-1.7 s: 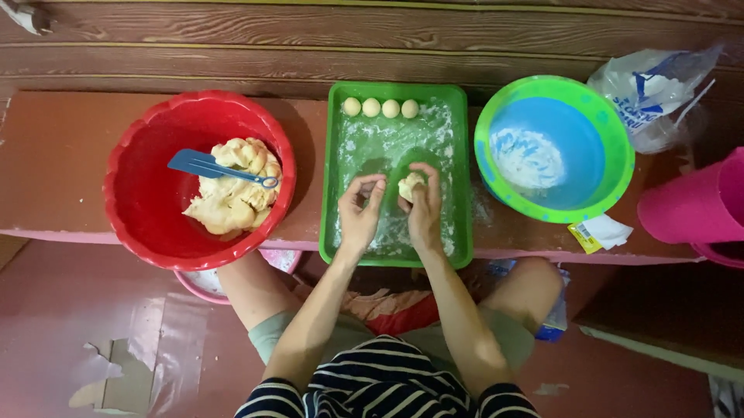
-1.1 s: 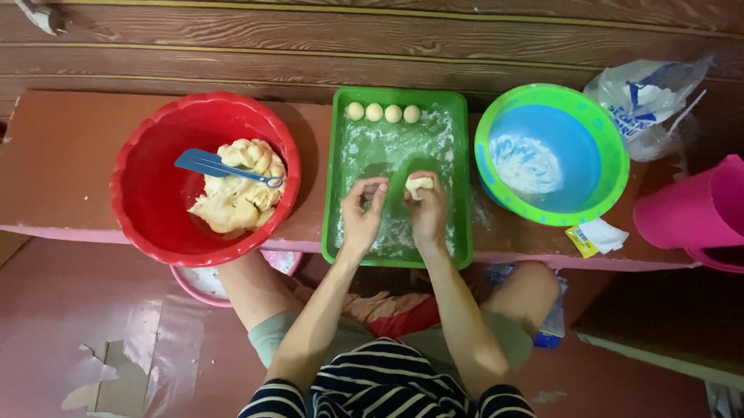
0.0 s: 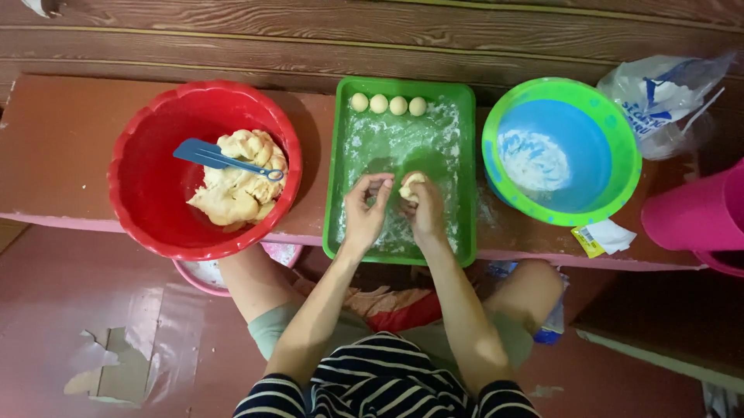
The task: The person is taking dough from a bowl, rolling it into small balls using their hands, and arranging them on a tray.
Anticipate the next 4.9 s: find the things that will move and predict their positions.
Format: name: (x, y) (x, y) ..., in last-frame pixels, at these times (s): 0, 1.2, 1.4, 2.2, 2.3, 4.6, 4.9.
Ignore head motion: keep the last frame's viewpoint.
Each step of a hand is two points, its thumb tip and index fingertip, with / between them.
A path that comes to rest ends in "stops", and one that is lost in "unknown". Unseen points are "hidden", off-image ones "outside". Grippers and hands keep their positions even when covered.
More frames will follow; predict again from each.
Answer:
small piece of pale yellow dough: (412, 186) hidden hidden hidden hidden hidden (405, 250)
left hand: (390, 179)/(393, 174) (404, 212)/(412, 148) (398, 202)/(416, 148) (386, 188)/(384, 136) (388, 185)/(390, 137) (397, 166)/(435, 134) (349, 226)/(396, 140)
right hand: (411, 182)/(402, 182) (426, 183)/(423, 166) (420, 201)/(423, 169) (428, 211)/(430, 140) (430, 223)/(434, 149) (437, 215)/(458, 141) (447, 208)/(444, 132)

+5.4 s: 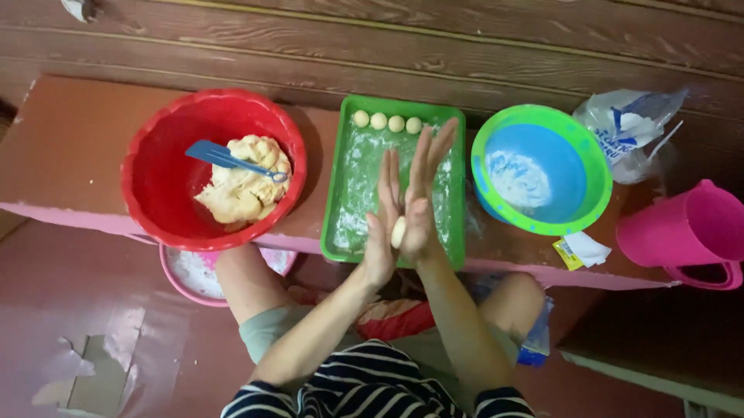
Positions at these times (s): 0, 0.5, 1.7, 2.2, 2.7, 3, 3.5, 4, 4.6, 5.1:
small piece of pale yellow dough: (399, 232) (404, 226) (410, 217) (405, 218) (378, 218) (410, 211) (413, 203) (402, 210) (387, 219) (385, 215)
left hand: (351, 202)/(395, 146) (391, 215)/(396, 145) (391, 207)/(408, 147) (383, 206)/(402, 159) (360, 190)/(390, 138) (411, 249)/(407, 166) (395, 238)/(403, 154) (380, 213)/(405, 166) (372, 203)/(402, 144) (357, 185)/(391, 137)
right hand: (423, 202)/(430, 127) (429, 193)/(440, 151) (445, 177)/(439, 137) (449, 182)/(441, 151) (381, 230)/(402, 178) (441, 155)/(433, 126) (444, 165)/(417, 126) (426, 178)/(427, 135) (386, 219)/(410, 168) (410, 231)/(424, 181)

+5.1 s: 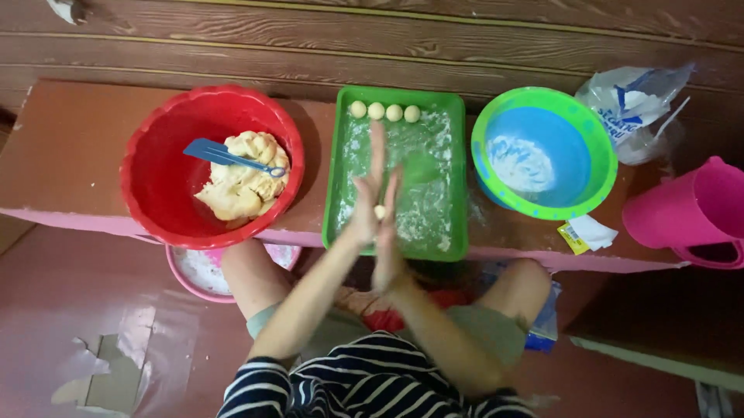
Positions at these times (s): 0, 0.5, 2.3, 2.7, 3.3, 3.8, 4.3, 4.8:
small piece of pale yellow dough: (380, 211) (389, 205) (413, 225) (381, 229) (382, 182) (387, 184) (396, 184) (389, 180)
left hand: (350, 182)/(384, 133) (371, 186)/(394, 137) (409, 251)/(419, 175) (360, 199)/(407, 150) (393, 177)/(390, 172) (391, 166)/(404, 180) (394, 161)/(409, 187) (393, 160)/(410, 173)
right hand: (406, 226)/(419, 176) (412, 198)/(413, 168) (417, 189)/(420, 154) (381, 234)/(402, 188) (393, 181)/(378, 172) (384, 201)/(378, 192) (384, 194)/(373, 193) (388, 190)/(378, 207)

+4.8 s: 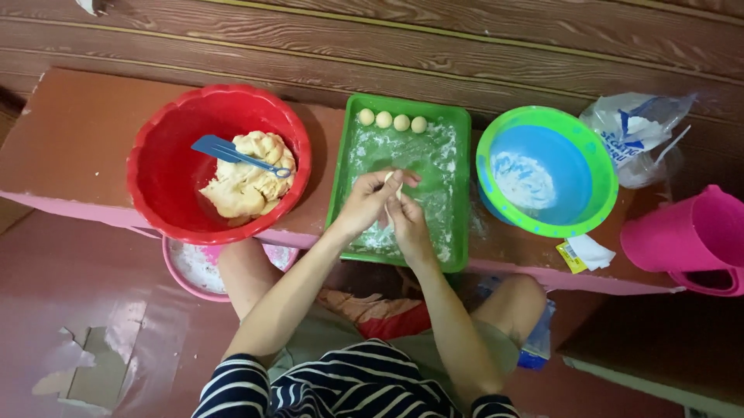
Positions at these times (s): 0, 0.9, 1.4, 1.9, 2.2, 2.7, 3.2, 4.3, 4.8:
small piece of pale yellow dough: (394, 185) (390, 191) (382, 188) (385, 169) (398, 168) (379, 179) (374, 181) (397, 188) (376, 191)
left hand: (400, 165)/(415, 179) (397, 158)/(414, 174) (378, 139)/(403, 144) (390, 135)/(404, 135) (389, 136)/(416, 140) (370, 128)/(388, 130) (358, 127)/(379, 128) (392, 171)/(413, 174) (379, 167)/(395, 183)
right hand: (392, 194)/(380, 211) (386, 205)/(376, 209) (381, 208)/(378, 201) (387, 201)/(377, 221) (394, 185)/(382, 222) (380, 213)/(372, 240) (380, 221)/(374, 251) (393, 196)/(375, 201) (386, 214)/(389, 205)

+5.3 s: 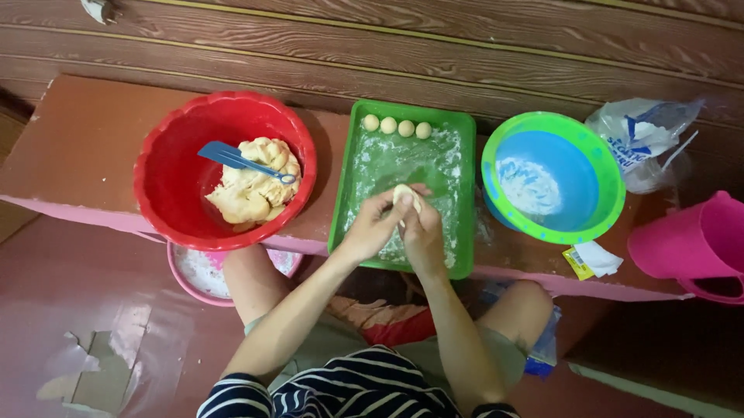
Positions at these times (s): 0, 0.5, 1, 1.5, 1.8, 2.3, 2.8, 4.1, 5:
small piece of pale yellow dough: (406, 197) (402, 195) (394, 211) (386, 180) (385, 159) (376, 160) (371, 171) (367, 171) (368, 183)
left hand: (415, 195)/(425, 204) (403, 182)/(420, 196) (396, 177)/(409, 178) (387, 170)/(402, 181) (391, 150)/(403, 163) (369, 142)/(387, 153) (358, 135)/(378, 132) (370, 168)/(383, 167) (367, 170)/(373, 174)
right hand: (405, 195)/(393, 222) (390, 211)/(382, 218) (387, 213)/(379, 222) (385, 202)/(375, 205) (383, 184)/(371, 206) (375, 178)/(378, 211) (379, 193)/(378, 226) (394, 210)/(389, 228) (390, 213)/(384, 221)

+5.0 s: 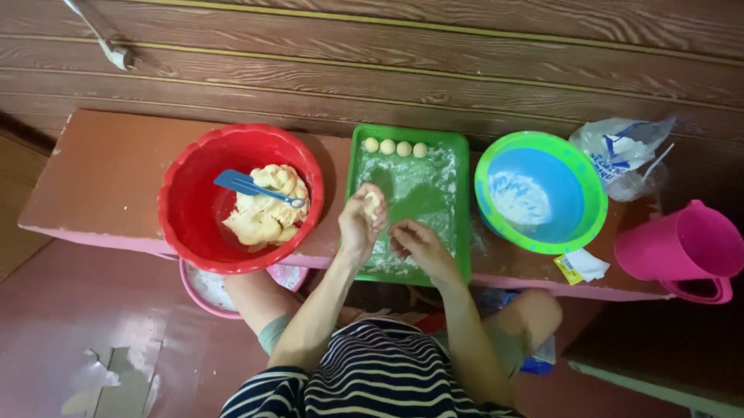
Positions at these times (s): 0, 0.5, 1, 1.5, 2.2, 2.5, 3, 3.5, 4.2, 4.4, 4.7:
small piece of pale yellow dough: (372, 204) (401, 207) (420, 213) (406, 215) (425, 220) (419, 215) (419, 212) (416, 217) stops
left hand: (371, 192)/(376, 196) (364, 198)/(410, 196) (406, 225)/(414, 188) (418, 221)/(419, 203) (397, 208)/(422, 203) (410, 215)/(418, 199) (397, 206)/(408, 202) (386, 199)/(400, 199) stops
right hand: (394, 231)/(388, 238) (409, 215)/(392, 236) (415, 216)/(411, 228) (404, 215)/(395, 215) (424, 216)/(416, 216) (421, 216)/(411, 208) (422, 218)/(415, 199) (419, 214)/(408, 209) (416, 220)/(411, 216) (421, 213)/(410, 212) (412, 215)/(412, 199)

